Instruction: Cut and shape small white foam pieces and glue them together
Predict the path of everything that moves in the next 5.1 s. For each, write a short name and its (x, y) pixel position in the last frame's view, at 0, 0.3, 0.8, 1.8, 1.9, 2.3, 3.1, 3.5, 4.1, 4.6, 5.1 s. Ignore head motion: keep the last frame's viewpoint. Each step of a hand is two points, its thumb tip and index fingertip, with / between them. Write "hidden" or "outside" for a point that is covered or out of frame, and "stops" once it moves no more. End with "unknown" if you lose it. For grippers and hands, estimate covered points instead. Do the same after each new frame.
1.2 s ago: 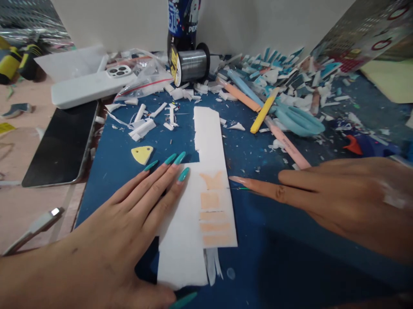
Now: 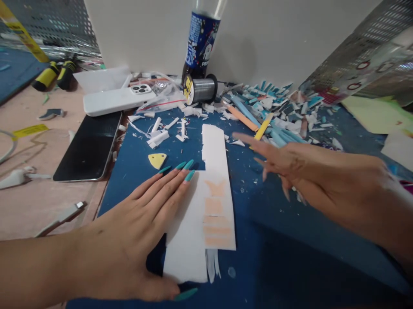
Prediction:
white foam sheet with peach markings: (204, 211) (199, 206) (224, 225) (201, 201) stops
green craft knife: hidden (291, 111) (301, 185) (297, 178) (296, 178) (294, 174) (263, 176) (262, 181) (260, 183) (264, 183) (267, 183)
left hand: (176, 286)/(196, 183) (172, 274)/(186, 174) (162, 300)/(201, 201) (159, 167)/(172, 152) (166, 187)/(173, 143) (178, 249)/(182, 162) (173, 241)/(188, 167) (174, 240)/(189, 167) (173, 242)/(190, 169) (170, 238)/(189, 171) (171, 237)/(190, 172)
right hand: (279, 166)/(259, 138) (287, 136)/(276, 117) (273, 135)/(258, 126) unknown

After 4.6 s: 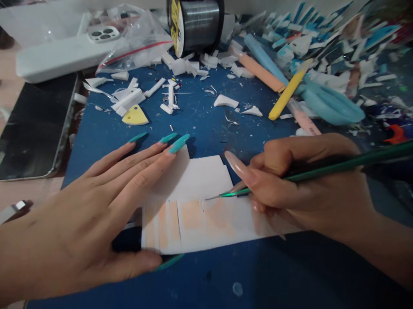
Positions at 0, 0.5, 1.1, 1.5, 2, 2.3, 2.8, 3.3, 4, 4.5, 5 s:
white foam sheet with peach markings: (201, 203) (201, 203) (201, 203) (201, 203) (201, 203) (201, 203) (201, 203) (201, 203) (201, 203) (201, 203) (181, 184)
green craft knife: (307, 175) (313, 176) (312, 177) (316, 176) (323, 176) (324, 175) (342, 183) (361, 187) (398, 198) hidden hidden
right hand: (233, 170)/(294, 195) (235, 173)/(302, 195) (238, 172)/(305, 193) (243, 170)/(314, 190) (249, 168)/(325, 190) (250, 168)/(323, 190) (258, 169)/(341, 198) (265, 169)/(350, 203) (272, 174)/(360, 215) unknown

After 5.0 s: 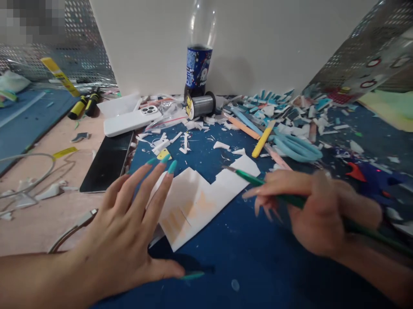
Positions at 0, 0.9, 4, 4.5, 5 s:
white foam sheet with peach markings: (194, 199) (195, 199) (195, 199) (195, 199) (194, 210)
green craft knife: (309, 200) (259, 228) (257, 224) (269, 242) (257, 199)
left hand: (185, 270)/(174, 176) (181, 255)/(182, 177) (184, 256)/(184, 178) (184, 256)/(183, 176) (179, 264)/(187, 181)

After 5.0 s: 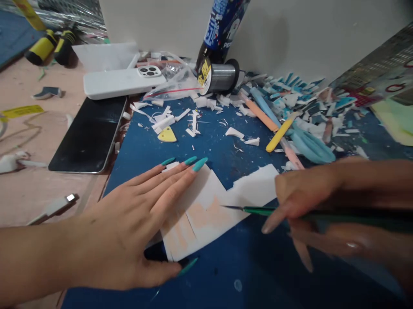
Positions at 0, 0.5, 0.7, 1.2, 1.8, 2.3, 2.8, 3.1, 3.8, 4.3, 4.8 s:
white foam sheet with peach markings: (201, 206) (205, 205) (205, 205) (205, 205) (205, 205) (205, 205) (205, 205) (205, 205) (205, 205) (205, 205) (205, 166)
green craft knife: (313, 216) (273, 162) (273, 161) (265, 163) (268, 161) (273, 162) (274, 160) (276, 158) (281, 158) (359, 145) hidden
left hand: (178, 262)/(199, 173) (181, 260)/(202, 173) (180, 265)/(202, 173) (178, 268)/(199, 178) (178, 261)/(201, 178) (175, 257)/(205, 179) (177, 258)/(203, 182) (176, 257)/(198, 180) (176, 258)/(197, 179) (178, 250)/(194, 167) (176, 209)/(175, 134)
right hand: (303, 225)/(276, 217) (220, 165)/(257, 186) (218, 167)/(252, 187) (216, 173)/(250, 188) (223, 171)/(252, 184) (229, 171)/(261, 182) (231, 171)/(259, 184) (232, 168)/(264, 183) (236, 165)/(268, 176) (296, 119)/(295, 148) unknown

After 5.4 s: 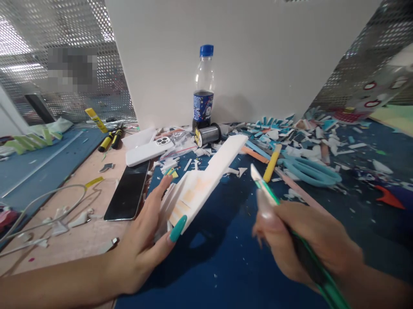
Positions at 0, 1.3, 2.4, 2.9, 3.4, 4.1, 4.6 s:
white foam sheet with peach markings: (197, 187) (214, 200) (216, 198) (217, 196) (211, 191) (217, 186) (224, 176)
green craft knife: (297, 243) (278, 226) hidden hidden hidden (363, 214) (264, 248)
small white foam piece with peach patch: hidden (216, 214) hidden hidden hidden (271, 166) (223, 211)
left hand: (169, 224)/(166, 180) (186, 258)/(174, 188) (188, 270)/(174, 190) (187, 275)/(175, 191) (183, 263)/(173, 187) (213, 238)/(197, 172) (213, 221)/(235, 191)
right hand: (257, 200)/(259, 227) (214, 225)/(214, 223) unknown

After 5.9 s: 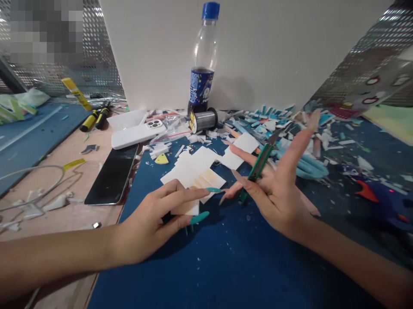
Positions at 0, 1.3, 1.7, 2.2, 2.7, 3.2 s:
green craft knife: (259, 165) (222, 183) (237, 191) (228, 215) (224, 211) (225, 209)
small white foam piece with peach patch: (186, 206) (184, 195) (184, 196) (180, 200) (183, 208) (183, 208)
left hand: (189, 211)/(208, 193) (194, 216)/(194, 176) (195, 219)/(190, 181) (191, 228)/(197, 178) (196, 246)/(197, 192) (196, 245)/(193, 191)
right hand: (245, 177)/(299, 125) (228, 199)/(220, 211) (243, 201)/(248, 226) (231, 218)/(225, 245) (224, 215)/(228, 236) (231, 216)/(218, 214)

